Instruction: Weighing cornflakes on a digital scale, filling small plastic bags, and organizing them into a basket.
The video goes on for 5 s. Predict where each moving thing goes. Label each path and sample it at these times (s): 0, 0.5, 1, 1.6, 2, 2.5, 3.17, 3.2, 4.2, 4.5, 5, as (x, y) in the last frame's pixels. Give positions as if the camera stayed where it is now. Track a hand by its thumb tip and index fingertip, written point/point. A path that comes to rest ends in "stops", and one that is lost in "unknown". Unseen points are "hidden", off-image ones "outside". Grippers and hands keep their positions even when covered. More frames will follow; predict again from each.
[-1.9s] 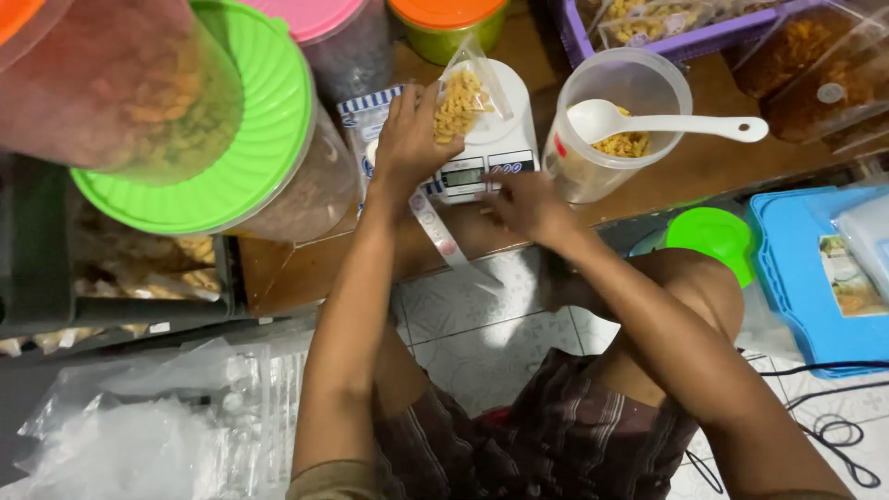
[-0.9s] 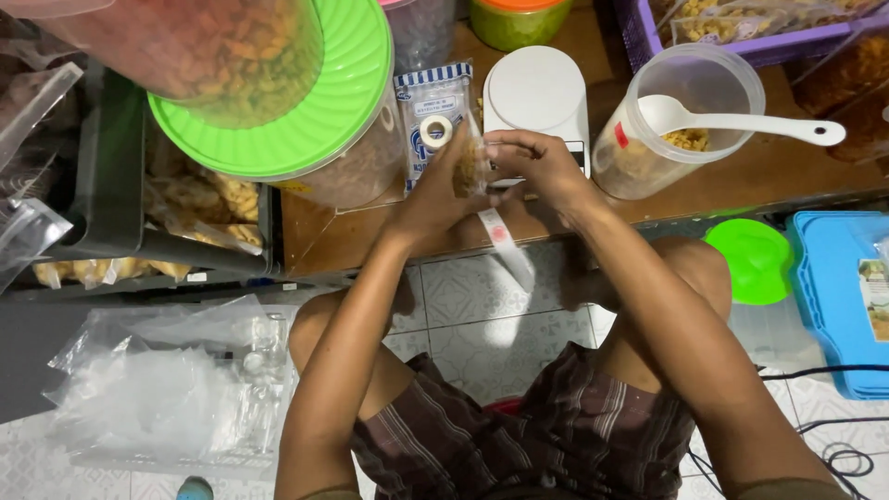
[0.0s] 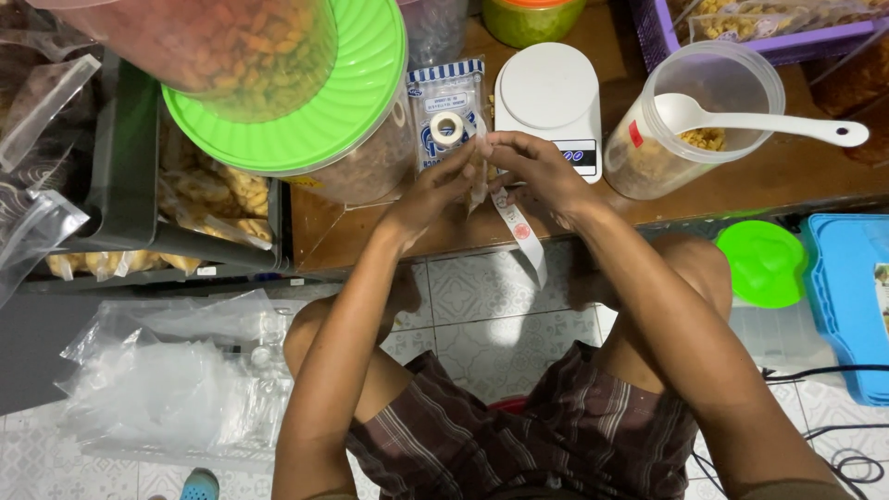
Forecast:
small clear plastic bag of cornflakes: (478, 169) (480, 168) (481, 167) (481, 152) (484, 153) (484, 142) (467, 125) (464, 129) (543, 125) (593, 77) (638, 77)
left hand: (476, 169)/(477, 134) (485, 181)/(483, 142) (485, 173)/(480, 135) (488, 172)/(488, 164) (503, 180)/(498, 174) (495, 170)/(487, 169) (475, 144)/(457, 161) (477, 143)/(458, 161) (561, 159)/(565, 63) (604, 120)/(613, 29) (629, 121)/(673, 27)
right hand: (472, 148)/(473, 141) (479, 158)/(484, 141) (474, 157)/(475, 141) (479, 157)/(478, 135) (512, 166)/(516, 181) (502, 160)/(503, 177) (513, 151)/(515, 168) (514, 148)/(515, 166) (542, 149)/(568, 69) (539, 178)/(554, 145) (546, 194)/(549, 151)

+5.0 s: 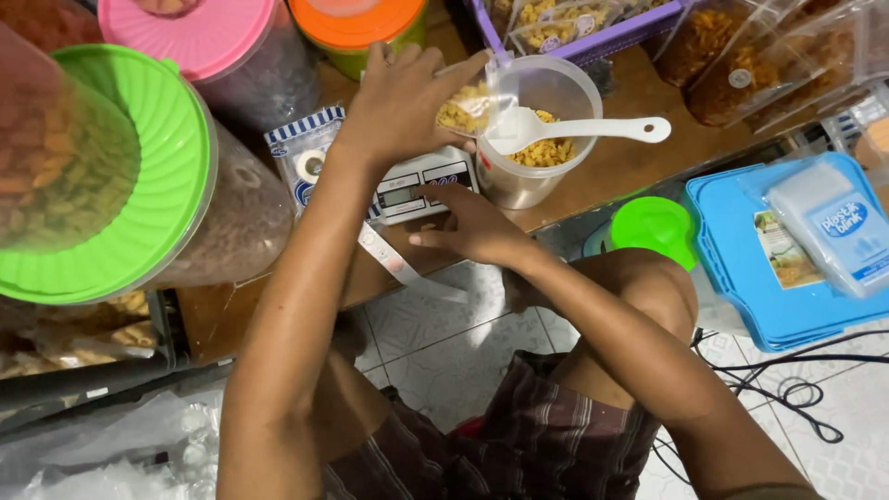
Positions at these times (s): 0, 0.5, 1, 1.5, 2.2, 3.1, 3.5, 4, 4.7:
small clear plastic bag of cornflakes: (469, 106) (469, 105) (477, 98) (476, 95) (440, 86) (426, 104) (424, 103) (425, 103) (439, 62)
left hand: (476, 148)/(485, 53) (441, 123)/(488, 54) (441, 102)/(490, 44) (444, 107)/(485, 42) (447, 117)/(432, 35) (436, 132)/(414, 65) (440, 135)/(413, 61) (442, 142)/(413, 63) (419, 90)/(435, 13)
right hand: (412, 239)/(413, 190) (411, 240)/(411, 194) (409, 236)/(414, 191) (411, 235)/(411, 192) (412, 238)/(412, 193) (404, 291)/(398, 267) stops

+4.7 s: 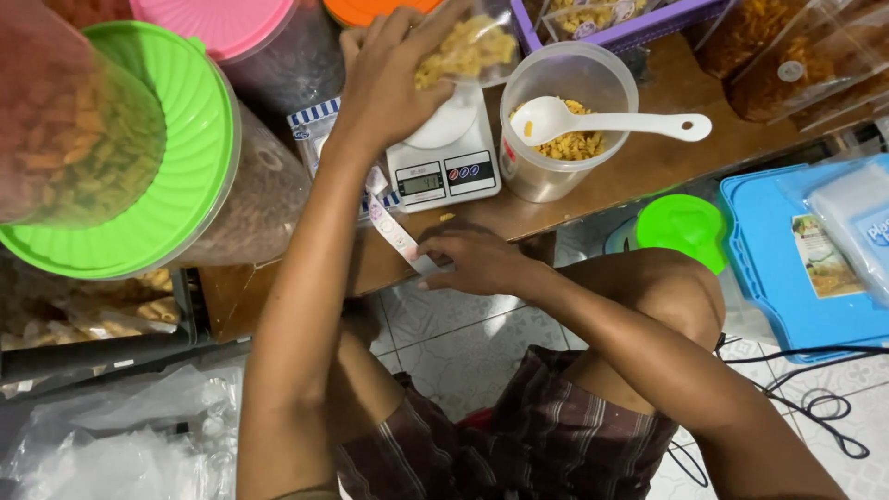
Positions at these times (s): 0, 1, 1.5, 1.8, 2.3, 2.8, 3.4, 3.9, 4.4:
small clear plastic bag of cornflakes: (465, 50) (507, 80) (505, 75) (509, 81) (506, 78) (434, 75) (447, 92) stops
left hand: (443, 79)/outside (483, 109)/(517, 35) (463, 99)/(514, 39) (473, 112)/(517, 41) (476, 108)/(512, 32) (428, 106)/(427, 46) (452, 131)/(434, 53) stops
right hand: (421, 288)/(414, 260) (481, 142)/(480, 116) (481, 140)/(470, 115) (482, 142)/(474, 117) (482, 139)/(473, 116) (410, 248)/(399, 230) (401, 280)/(400, 262) stops

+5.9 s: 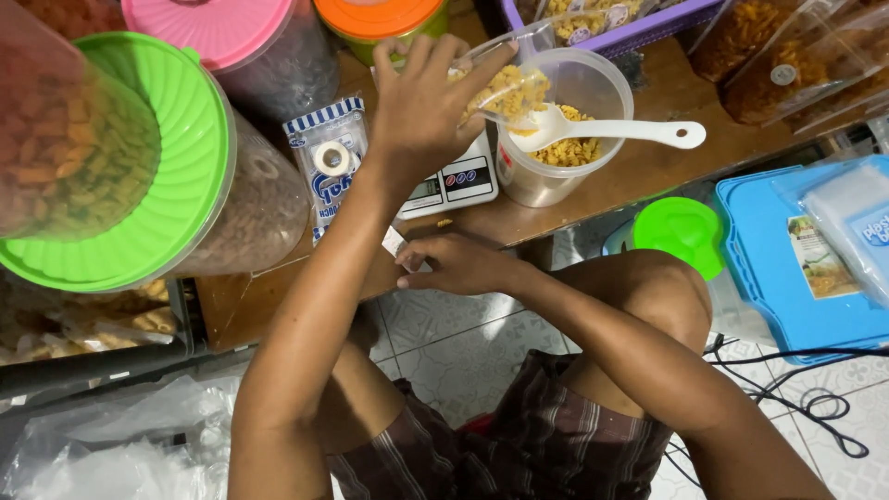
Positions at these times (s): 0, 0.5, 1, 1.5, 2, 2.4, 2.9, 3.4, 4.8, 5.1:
small clear plastic bag of cornflakes: (506, 83) (515, 83) (521, 88) (517, 82) (415, 124) (502, 74) (514, 83) (483, 74) (446, 90) (448, 91)
left hand: (471, 107)/(505, 46) (476, 105)/(514, 43) (476, 113)/(522, 56) (484, 103)/(514, 44) (423, 155)/(381, 88) (493, 115)/(514, 51) (465, 105)/(531, 57) (468, 106)/(478, 31) (455, 125)/(441, 46) (456, 131)/(441, 50)
right hand: (400, 284)/(399, 269) (400, 283)/(400, 267) (400, 284)/(399, 269) (399, 284)/(399, 268) (424, 187)/(421, 168) (395, 231)/(400, 222) (400, 236)/(401, 233) (396, 238)/(398, 229) (379, 304)/(383, 287) (378, 303)/(383, 286)

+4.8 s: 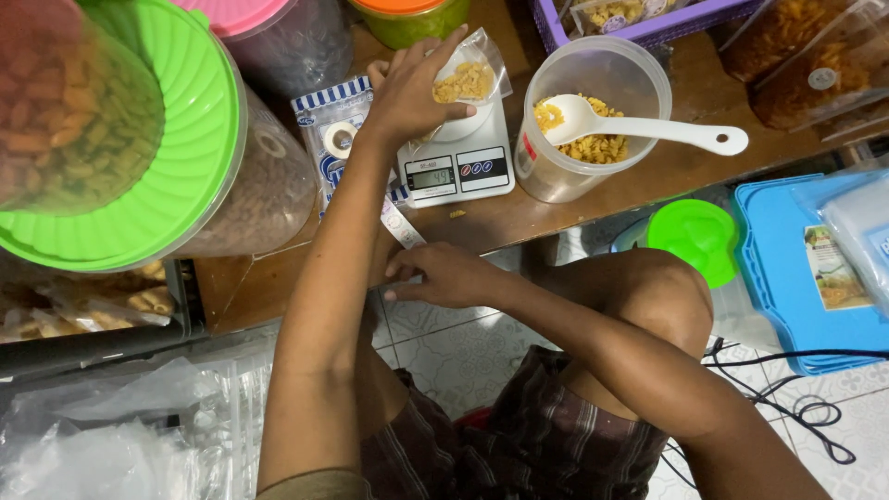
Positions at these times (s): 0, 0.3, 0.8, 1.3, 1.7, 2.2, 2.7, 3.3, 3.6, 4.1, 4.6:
small clear plastic bag of cornflakes: (467, 76) (468, 77) (466, 51) (550, 83) (553, 79) (546, 79) (547, 75) (549, 77) (546, 76) (507, 52) (466, 82)
left hand: (474, 114)/(464, 28) (474, 120)/(464, 33) (447, 89)/outside (499, 97)/(566, 63) (498, 98)/(570, 52) (491, 73)/(563, 49) (504, 83)/(560, 48) (487, 89)/(565, 51) (484, 83)/(561, 53) (486, 80)/(507, 10) (462, 117)/(460, 51)

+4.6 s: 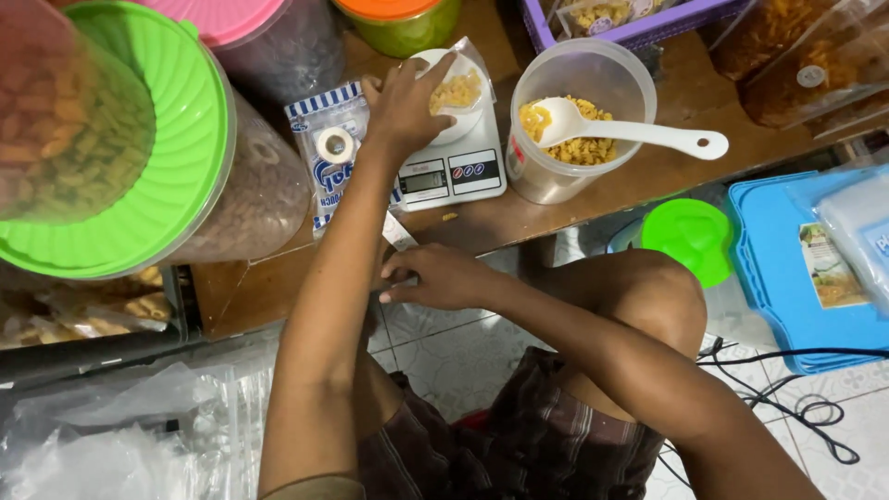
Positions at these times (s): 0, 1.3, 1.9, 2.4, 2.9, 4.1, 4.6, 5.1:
small clear plastic bag of cornflakes: (457, 86) (459, 71) (477, 56) (518, 72) (529, 74) (526, 72) (446, 95) (445, 97)
left hand: (454, 121)/(451, 55) (441, 101)/(446, 35) (453, 91)/(464, 16) (470, 88)/(517, 41) (482, 84)/(536, 41) (490, 88)/(532, 37) (435, 122)/(438, 71) (443, 134)/(431, 63)
right hand: (382, 300)/(386, 280) (384, 298)/(387, 278) (384, 298)/(386, 279) (415, 204)/(413, 194) (477, 158)/(486, 127) (469, 164)/(469, 135) (396, 294)/(406, 288) (394, 292)/(404, 286)

